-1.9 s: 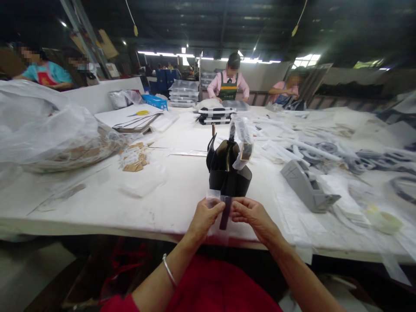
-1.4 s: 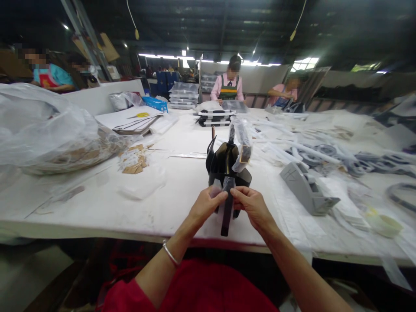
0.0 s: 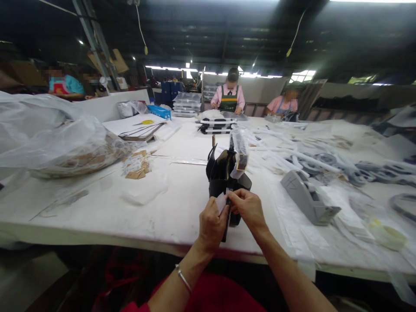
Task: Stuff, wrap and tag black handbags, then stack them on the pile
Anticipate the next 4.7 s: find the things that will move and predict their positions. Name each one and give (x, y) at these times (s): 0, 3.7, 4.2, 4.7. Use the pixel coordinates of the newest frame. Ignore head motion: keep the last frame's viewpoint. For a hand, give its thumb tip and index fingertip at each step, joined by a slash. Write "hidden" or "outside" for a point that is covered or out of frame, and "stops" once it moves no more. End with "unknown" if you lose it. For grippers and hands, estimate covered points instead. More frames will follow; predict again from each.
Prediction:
clear plastic strap sleeve: (226, 212) (216, 206) stops
clear plastic strap sleeve: (220, 203) (208, 195) stops
left hand: (226, 205)/(227, 196) (222, 194)/(221, 203) (223, 197)/(220, 199) (221, 197)/(220, 199)
right hand: (227, 191)/(230, 199) (279, 200)/(274, 200) (328, 197)/(328, 202) unknown

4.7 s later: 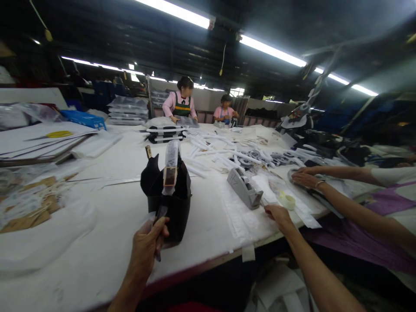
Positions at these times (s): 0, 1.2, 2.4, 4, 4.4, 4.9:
black handbag: (167, 196) (165, 194) (164, 193) (168, 199) (166, 208) (166, 206)
clear plastic strap sleeve: (160, 229) (148, 240) (152, 240) (158, 242) (154, 233) (154, 233)
clear plastic strap sleeve: (149, 222) (143, 230) (142, 234) (151, 256) (139, 311) (206, 261)
left hand: (165, 217)/(166, 219) (158, 223)/(165, 228) (146, 231)/(161, 225) (160, 250)/(170, 254) outside (205, 273)/(215, 260)

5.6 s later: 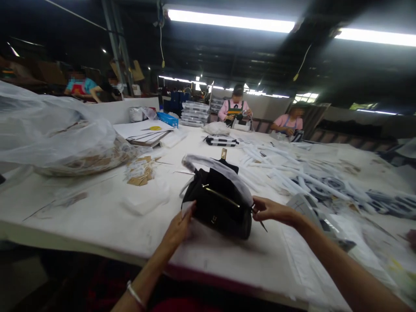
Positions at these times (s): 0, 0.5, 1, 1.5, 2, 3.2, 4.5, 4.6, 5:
black handbag: (220, 202) (219, 211) (214, 207) (214, 207) (214, 208) (214, 212) (215, 202) stops
clear plastic strap sleeve: (188, 208) (182, 199) (195, 248) (219, 289) (205, 286) (198, 303) (228, 249) stops
left hand: (194, 210)/(197, 202) (191, 193)/(195, 193) (197, 235)/(208, 241) (225, 278)/(224, 288) (211, 274)/(203, 284) (206, 292)/(201, 296) (224, 217)/(223, 223) (223, 216)/(222, 223) (223, 226)/(220, 228)
right hand: (253, 218)/(248, 210) (222, 227)/(230, 226) (234, 242)/(235, 246) (221, 269)/(223, 275) (225, 261)/(226, 256) (217, 266)/(217, 264) (238, 242)/(233, 241) (236, 234)/(232, 234) (226, 222)/(228, 228)

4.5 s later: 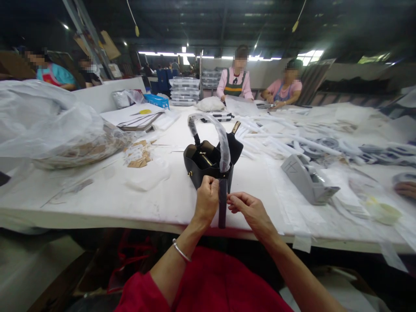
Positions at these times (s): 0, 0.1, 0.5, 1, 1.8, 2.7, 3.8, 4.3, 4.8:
black handbag: (209, 169) (209, 168) (209, 168) (208, 169) (210, 166) (203, 164) (205, 168) (202, 165) (199, 166)
clear plastic strap sleeve: (222, 204) (222, 204) (220, 204) (219, 191) (217, 208) (207, 187) (210, 188) (209, 191) (206, 200)
left hand: (218, 179)/(217, 185) (217, 179)/(217, 185) (217, 187)/(215, 189) (218, 204)/(223, 190) (220, 184)/(224, 192) (214, 187)/(210, 190) (215, 186)/(214, 194) (211, 188)/(213, 198) (210, 188)/(215, 195)
right hand: (231, 196)/(227, 198) (229, 191)/(226, 193) (219, 182)/(222, 189) (219, 183)/(222, 191) (219, 179)/(223, 188) (331, 169)/(331, 177) (320, 198)/(328, 207) (206, 183)/(215, 188) (210, 188)/(215, 186)

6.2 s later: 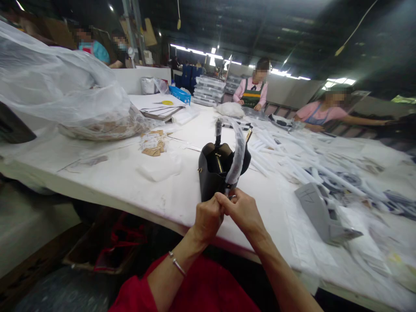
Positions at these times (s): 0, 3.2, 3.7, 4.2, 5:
black handbag: (220, 173) (212, 181) (216, 171) (216, 189) (222, 190)
left hand: (224, 203)/(226, 208) (181, 161)/(179, 154) (182, 160)/(184, 155) (187, 164)/(188, 166) (202, 180)/(201, 185)

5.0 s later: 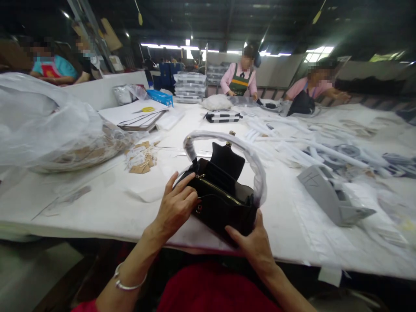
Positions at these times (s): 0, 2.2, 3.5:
black handbag: (222, 199) (229, 201) (236, 201)
right hand: (229, 225)/(251, 202) (265, 194)/(258, 189) (265, 195)/(259, 189)

